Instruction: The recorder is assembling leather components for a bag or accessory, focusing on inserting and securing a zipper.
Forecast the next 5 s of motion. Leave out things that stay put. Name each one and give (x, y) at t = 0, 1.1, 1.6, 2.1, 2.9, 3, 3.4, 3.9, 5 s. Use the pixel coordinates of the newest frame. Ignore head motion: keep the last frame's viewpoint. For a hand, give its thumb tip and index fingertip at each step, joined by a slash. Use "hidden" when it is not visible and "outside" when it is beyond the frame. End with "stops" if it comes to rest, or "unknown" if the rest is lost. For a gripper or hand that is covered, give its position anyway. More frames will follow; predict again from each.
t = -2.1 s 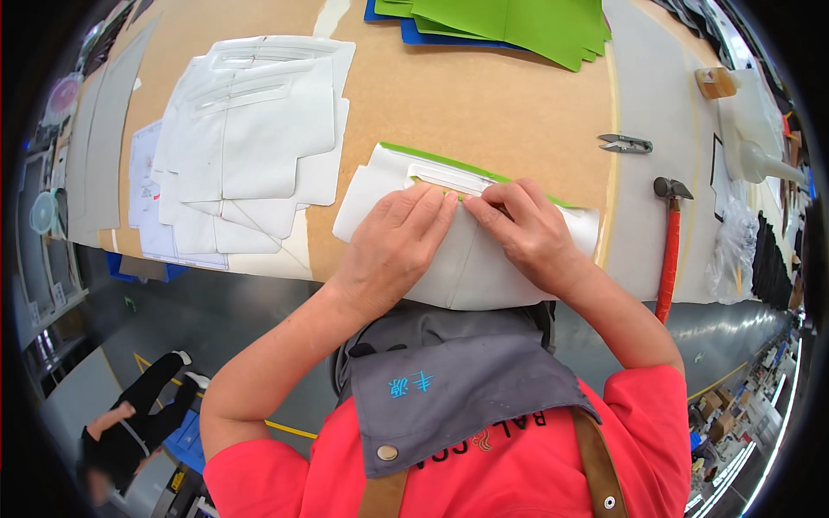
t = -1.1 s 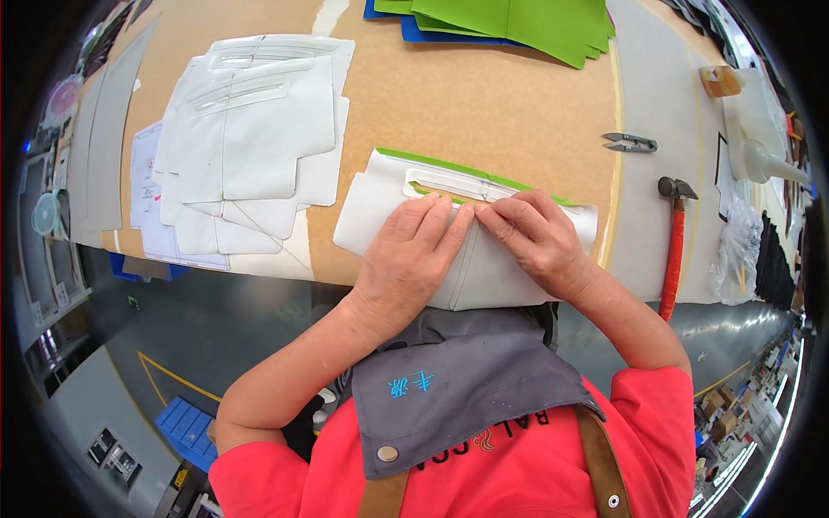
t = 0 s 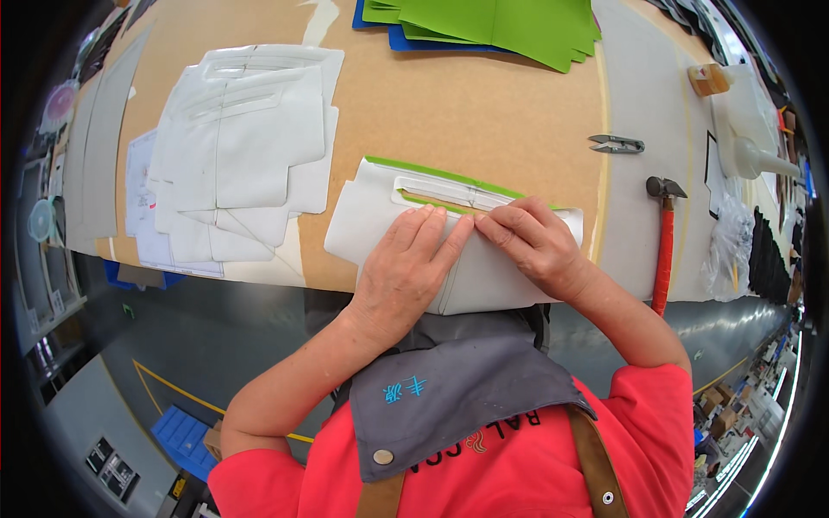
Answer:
left hand: (434, 256)/(465, 215) (429, 250)/(469, 214) (440, 247)/(481, 211) (461, 260)/(498, 223) (475, 269)/(507, 226) (476, 272)/(509, 231) (477, 276)/(512, 237) unknown
right hand: (504, 243)/(484, 214) (517, 239)/(498, 213) (515, 229)/(507, 213) (524, 242)/(507, 218) (532, 243)/(525, 227) (531, 242)/(527, 229) (540, 247)/(535, 231) (547, 267)/(531, 244) (503, 256)/(479, 224)

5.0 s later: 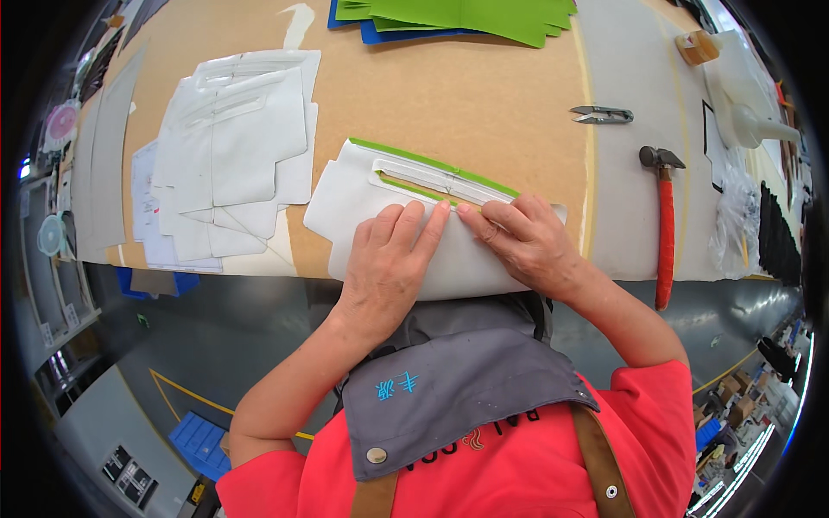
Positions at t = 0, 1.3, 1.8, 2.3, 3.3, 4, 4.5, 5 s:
white and green slotted leather panel: (434, 231) (434, 226) (429, 121) (459, 128) (451, 131) (461, 135) stops
right hand: (494, 239)/(465, 207) (464, 194)/(442, 178) (484, 124)/(505, 124) (460, 171)/(469, 158) (412, 177)/(424, 170) (423, 189)/(400, 170) stops

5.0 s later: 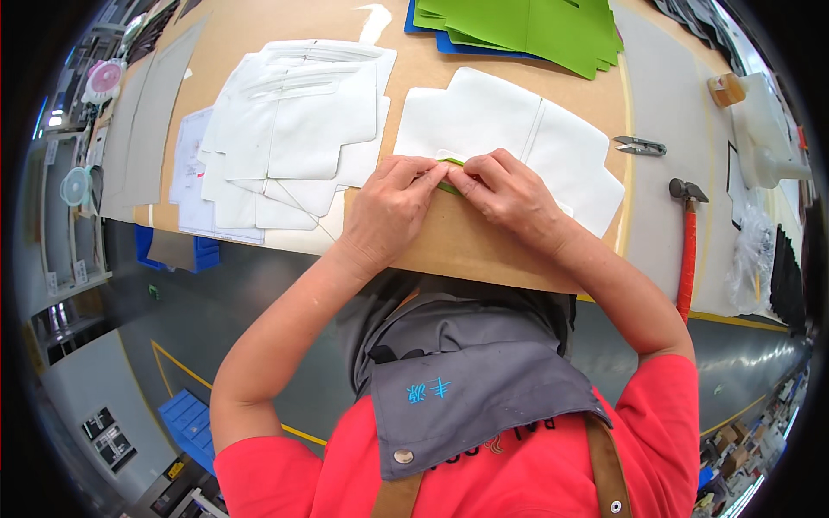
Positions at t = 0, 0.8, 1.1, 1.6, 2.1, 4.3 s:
white and green slotted leather panel: (516, 150) (510, 156) (509, 153) (506, 155) (507, 156) (504, 163)
left hand: (429, 186)/(447, 166) (431, 205)/(450, 174) (428, 206)/(455, 175) (438, 223)/(460, 186) (433, 224)/(465, 190) (466, 250)/(488, 217)
right hand: (476, 190)/(460, 171) (494, 202)/(497, 192) (492, 196)/(482, 184) (498, 211)/(492, 192) (509, 219)/(490, 200) (517, 227)/(510, 212)

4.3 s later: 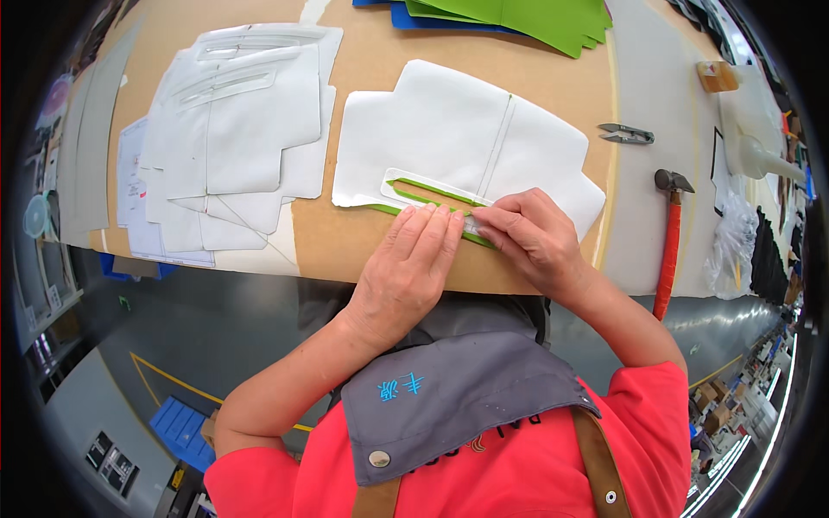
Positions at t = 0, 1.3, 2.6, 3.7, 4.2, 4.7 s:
white and green slotted leather panel: (473, 153) (471, 155) (476, 157) (477, 162) (480, 165) (483, 167)
left hand: (433, 253)/(456, 215) (434, 257)/(460, 218) (424, 254)/(467, 220) (455, 264)/(487, 229) (462, 267)/(496, 232) (470, 271)/(506, 239)
right hand: (488, 225)/(482, 210) (504, 252)/(481, 219) (507, 250)/(489, 224) (524, 257)/(512, 232) (529, 260)/(516, 242) (534, 259)/(525, 237)

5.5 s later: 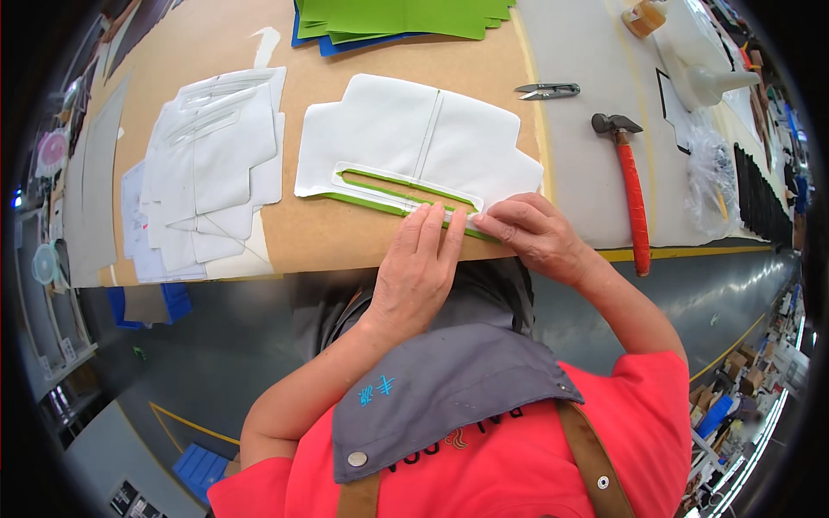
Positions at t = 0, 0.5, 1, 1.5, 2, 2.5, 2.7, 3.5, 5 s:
white and green slotted leather panel: (418, 153) (431, 148) (432, 149) (425, 148) (431, 156) (438, 154) (433, 154) (437, 154) outside
red-handled hammer: (631, 179) (631, 162) (530, 195) (521, 169) (504, 212) (532, 214) (555, 216) (526, 215) hidden
left hand: (436, 254)/(460, 212) (443, 255)/(478, 209) (402, 232)/(405, 204) (403, 235)/(409, 206) (403, 239)/(411, 212) (403, 237)/(412, 210) (399, 235)/(408, 208) (403, 235)/(411, 208) (461, 115)/(471, 70)
right hand: (508, 234)/(477, 216) (622, 167)/(639, 152) (531, 217)/(534, 179) (514, 193)/(492, 143) (523, 224)/(491, 183) (540, 231)/(522, 189) (548, 235)/(527, 192) (536, 218)/(510, 174) (331, 35)/(328, 17)

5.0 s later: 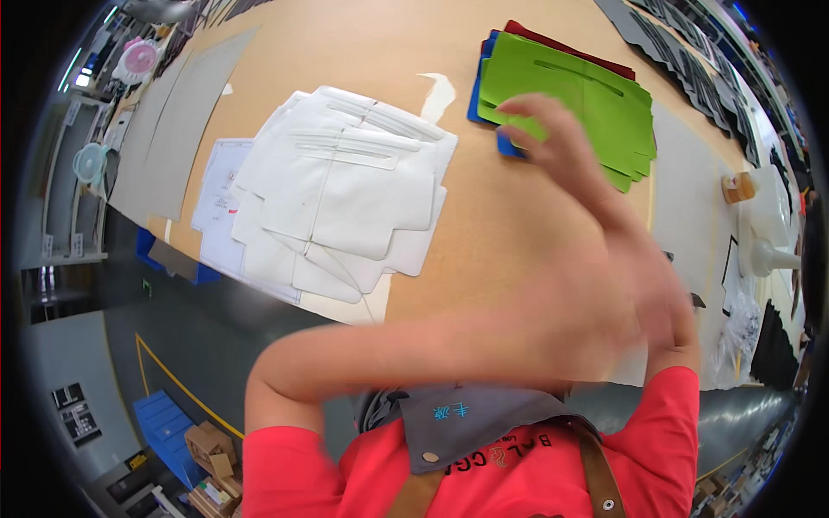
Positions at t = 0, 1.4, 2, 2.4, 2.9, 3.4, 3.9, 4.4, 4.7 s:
white and green slotted leather panel: (337, 190) (519, 202) (532, 319) (530, 319) (533, 321) (533, 322) (529, 323) (525, 309) (523, 311)
left hand: (637, 328)/(654, 295) (372, 254)/(360, 228) (497, 315)/(503, 284) (492, 297)/(501, 260) (494, 297)/(499, 261) (493, 298)/(494, 258) (489, 298)/(493, 268) (488, 263)/(494, 227) (488, 255)/(498, 226)
right hand: (511, 127)/(512, 104) (605, 191)/(591, 174) (576, 272)/(575, 268) (527, 267)/(533, 258) (521, 260)/(519, 250) (528, 276)/(513, 253) (515, 275)/(498, 244) (528, 255)/(522, 236) (529, 259)/(513, 238)

